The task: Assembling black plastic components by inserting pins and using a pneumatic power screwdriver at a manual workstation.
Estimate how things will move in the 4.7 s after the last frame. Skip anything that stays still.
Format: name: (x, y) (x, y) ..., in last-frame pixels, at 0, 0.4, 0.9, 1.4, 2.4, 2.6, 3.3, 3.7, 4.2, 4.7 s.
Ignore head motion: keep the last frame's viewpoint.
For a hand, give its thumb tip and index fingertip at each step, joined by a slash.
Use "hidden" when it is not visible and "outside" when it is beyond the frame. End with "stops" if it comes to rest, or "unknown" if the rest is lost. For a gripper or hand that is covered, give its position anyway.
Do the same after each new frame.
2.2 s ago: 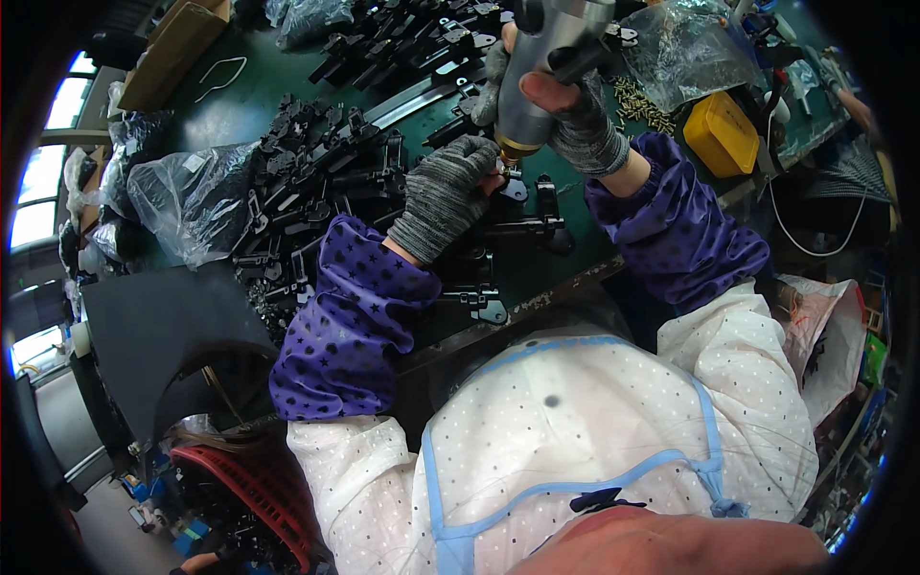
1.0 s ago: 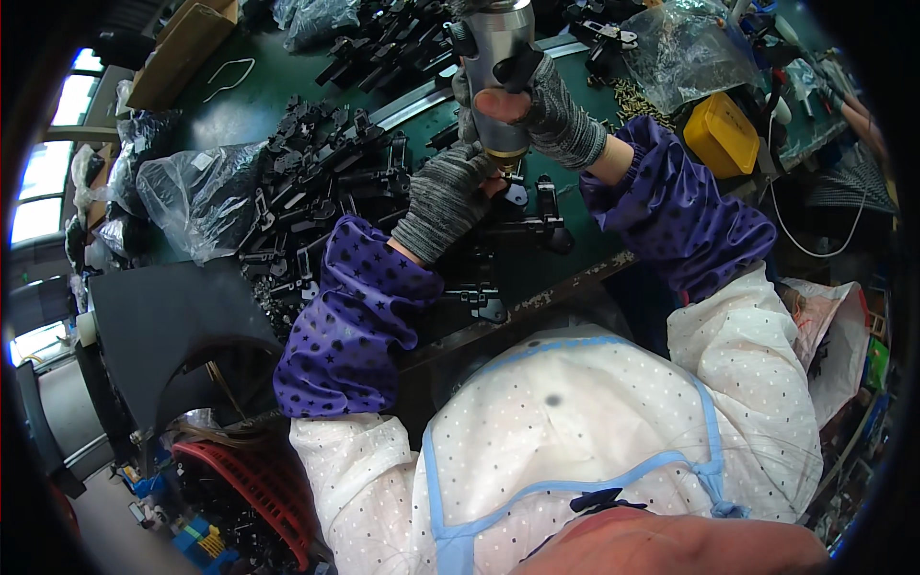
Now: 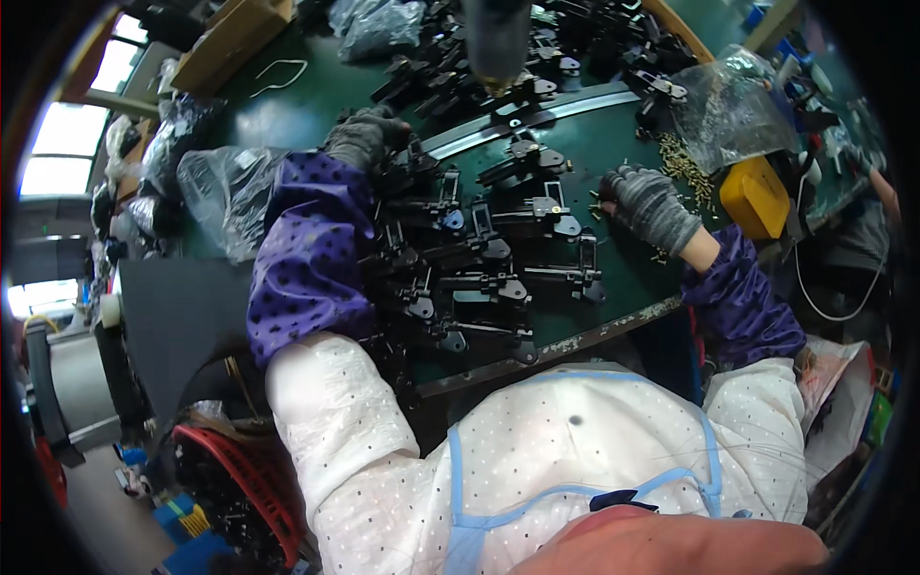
silver pneumatic screwdriver: (497, 29) (497, 29) (497, 29) (497, 29) (530, 94) (669, 197) (650, 211) (630, 201) (519, 85) (519, 85)
left hand: (416, 124)/(409, 119) (375, 131)/(374, 121) (558, 223)/(555, 204) (572, 282)/(578, 266) (586, 284)/(590, 257) (586, 284)/(590, 261) (581, 288)/(580, 274) (580, 283)/(579, 267) (577, 273)/(612, 224) (602, 81)/(615, 52)
right hand: (619, 204)/(622, 191) (618, 204)/(614, 191) (586, 229)/(582, 217) (617, 266)/(607, 259) (499, 116)/(507, 12) (636, 228)/(617, 148) (608, 251)/(599, 181) (597, 246)/(568, 188) (536, 167)/(524, 133) (616, 29)/(626, 24)

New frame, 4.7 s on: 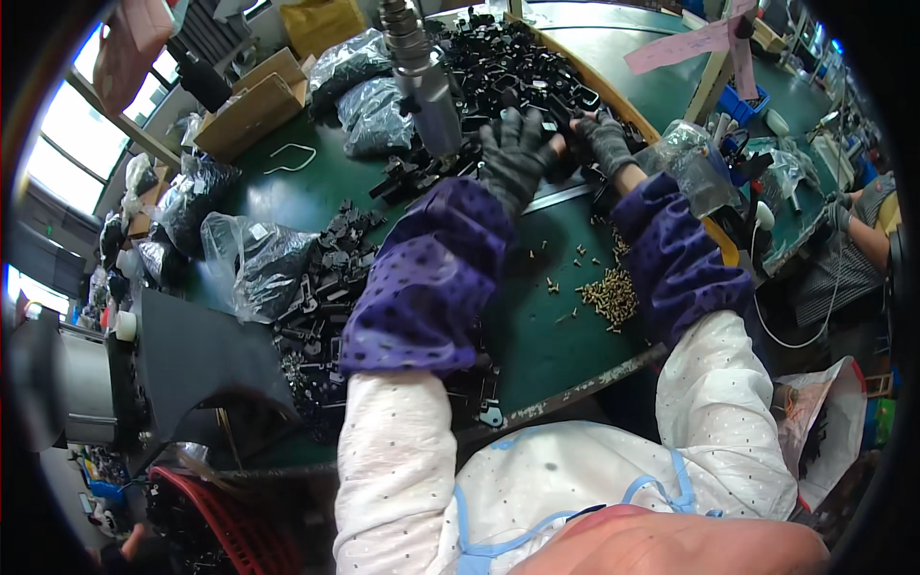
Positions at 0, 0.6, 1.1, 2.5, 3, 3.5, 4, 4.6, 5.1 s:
left hand: (555, 174)/(565, 147) (461, 414)/(459, 349) (507, 405)/(513, 335) (430, 243)/(422, 237) (401, 273)/(398, 266) (446, 251)/(441, 242) (480, 233)/(472, 223) (483, 227)/(484, 225) (488, 235)/(475, 231)
right hand: (570, 124)/(580, 118) (438, 283)/(428, 239) (429, 293)/(401, 264) (482, 204)/(470, 173) (466, 169)/(457, 141) (509, 223)/(503, 201) (530, 245)/(527, 235) (488, 218)/(485, 215) (470, 185)/(454, 119)

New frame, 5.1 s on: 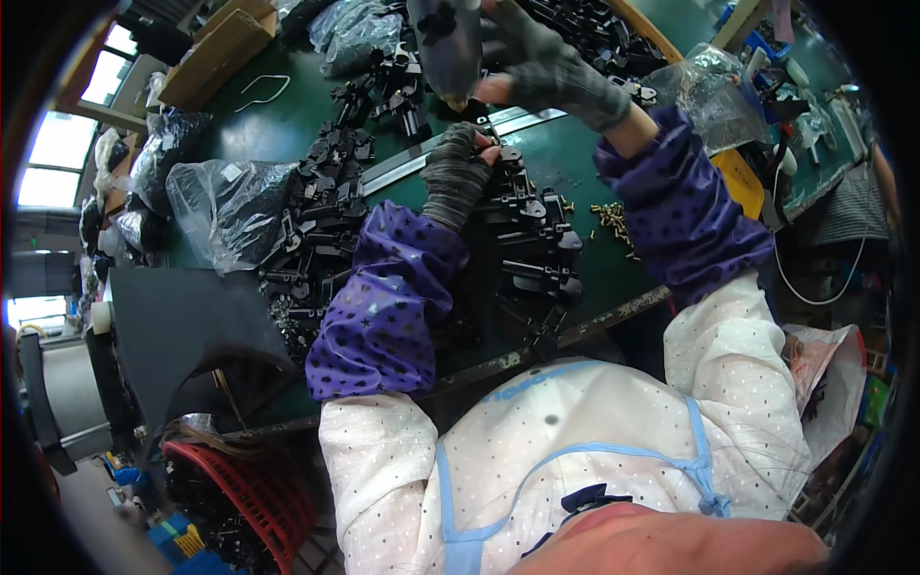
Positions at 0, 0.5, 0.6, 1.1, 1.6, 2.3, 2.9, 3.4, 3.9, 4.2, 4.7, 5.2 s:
silver pneumatic screwdriver: (447, 40) (500, 51) (501, 54) (485, 51) (467, 63) (474, 69) (471, 66) (477, 64) (475, 59) (468, 68) stops
black hinge assembly: (496, 152) (505, 153) (503, 152) (507, 152) (505, 157) (487, 164) (487, 164) (499, 160) (487, 173) (487, 173) (500, 160) (502, 161)
left hand: (497, 149)/(482, 146) (504, 148)/(491, 140) (505, 149)/(491, 140) (503, 147)/(489, 144) (501, 153)/(486, 147) (480, 128)/(458, 114) (463, 84)/(439, 67) (495, 154)/(485, 141) (495, 47)/(470, 31) (463, 102)/(457, 96) (495, 153)/(481, 149) (502, 157)/(486, 147)
right hand: (481, 88)/(456, 15) (492, 52)/(487, 37) (493, 55)/(485, 39) (471, 50)/(459, 33) (447, 67)/(441, 58) (460, 72)/(444, 44) (446, 66)/(439, 37) (452, 73)/(450, 43) (461, 66)/(452, 40) (462, 72)/(454, 41) (446, 43)/(446, 21) (438, 56)/(445, 37)

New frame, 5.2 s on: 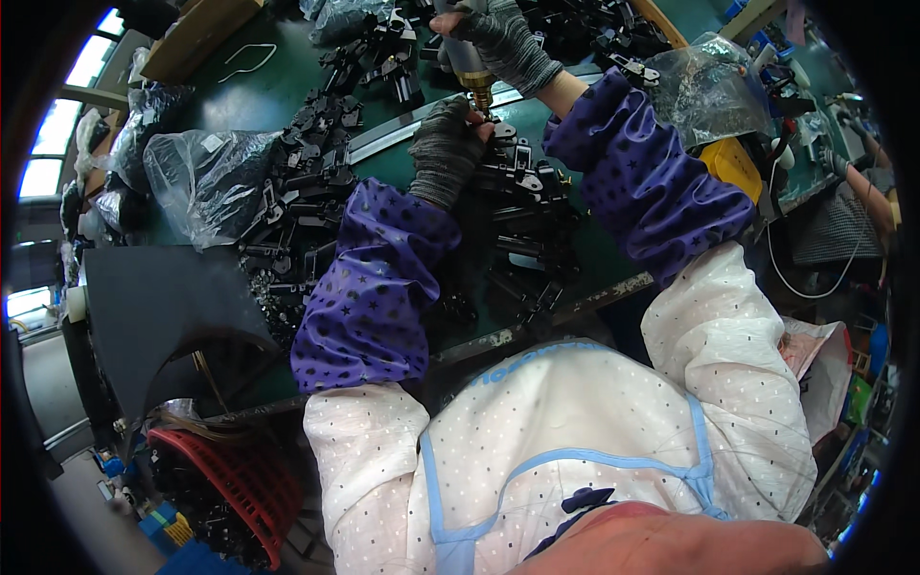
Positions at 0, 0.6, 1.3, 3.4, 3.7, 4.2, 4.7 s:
silver pneumatic screwdriver: (461, 39) (459, 40) (462, 44) (492, 25) stops
left hand: (489, 130)/(473, 120) (485, 128)/(469, 122) (486, 129)/(474, 120) (424, 151)/(414, 137) (425, 165)/(418, 149) (500, 173)/(494, 159) (506, 183)/(496, 169)

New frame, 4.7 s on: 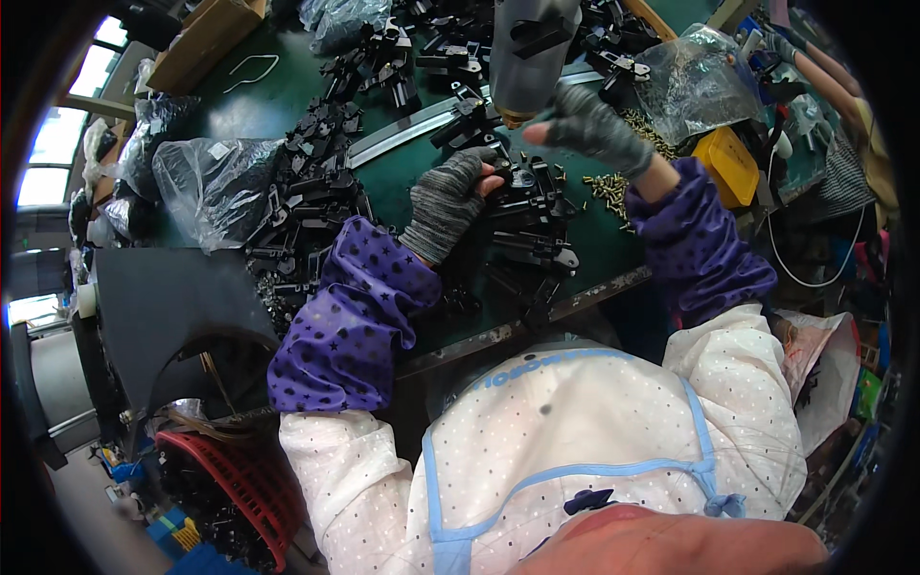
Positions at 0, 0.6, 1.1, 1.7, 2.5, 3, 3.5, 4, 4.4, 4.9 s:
silver pneumatic screwdriver: (529, 50) (517, 73) (513, 78) (485, 64) (488, 6) stops
black hinge assembly: (467, 125) (467, 125) (467, 125) (443, 123) (462, 115) (462, 115) (462, 115) hidden hidden hidden
black hinge assembly: (503, 174) (506, 182) (509, 180) (495, 165) (465, 149) stops
black hinge assembly: (538, 206) (538, 206) (538, 206) (538, 206) (490, 186) (506, 183) (506, 183) (509, 176) hidden hidden
black hinge assembly: (536, 249) (536, 249) (536, 249) (536, 249) (517, 221) (524, 237) stops
black hinge assembly: (448, 294) (448, 294) (448, 294) (448, 294) (476, 299) (454, 299) (454, 299) hidden hidden hidden
left hand: (497, 182)/(486, 169) (504, 180)/(485, 172) (505, 177)/(489, 170) (494, 162)/(479, 155) (469, 326)/(483, 296) (340, 147)/(331, 138) (391, 126)/(383, 113) (505, 174)/(502, 162) (496, 185)/(497, 178) (499, 192)/(501, 182)
right hand: (523, 134)/(509, 108) (506, 80)/(484, 38) (492, 88)/(472, 52) (470, 98)/(450, 54) (547, 217)/(528, 187) (565, 184)/(560, 171) (561, 167)/(560, 151) (553, 161)/(553, 152) (514, 194)/(516, 178) (512, 172)/(512, 165)

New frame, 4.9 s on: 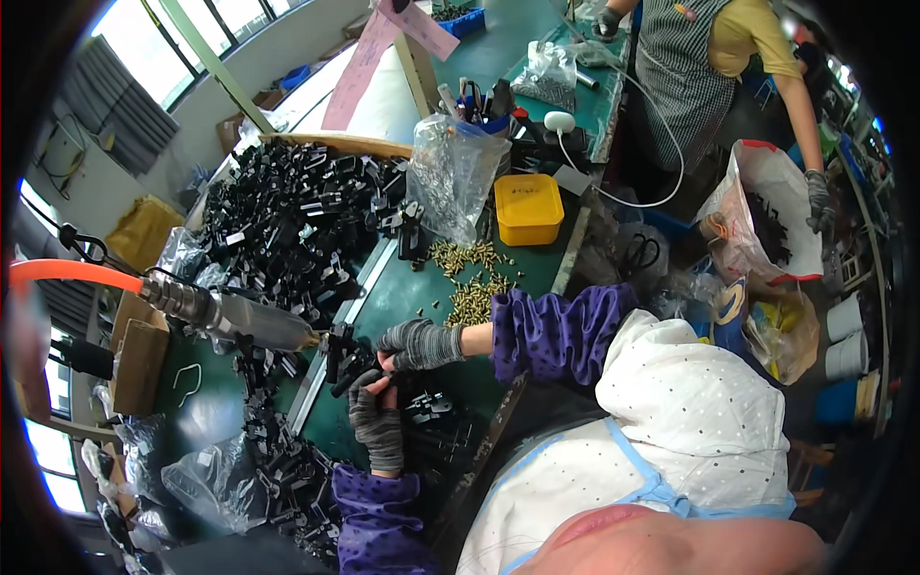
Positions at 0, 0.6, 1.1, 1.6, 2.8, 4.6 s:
silver pneumatic screwdriver: (259, 322) (259, 322) (259, 322) (259, 322) (259, 322) (346, 322)
left hand: (392, 386)/(386, 380) (398, 389)/(392, 381) (403, 375)/(392, 381) (402, 375)/(393, 382) (403, 377)/(393, 381) (411, 369)/(399, 370)
right hand: (388, 366)/(387, 360) (396, 370)/(393, 363) (398, 369)/(396, 363) (400, 369)/(398, 364) (399, 372)/(394, 365) (354, 333)/(338, 303)

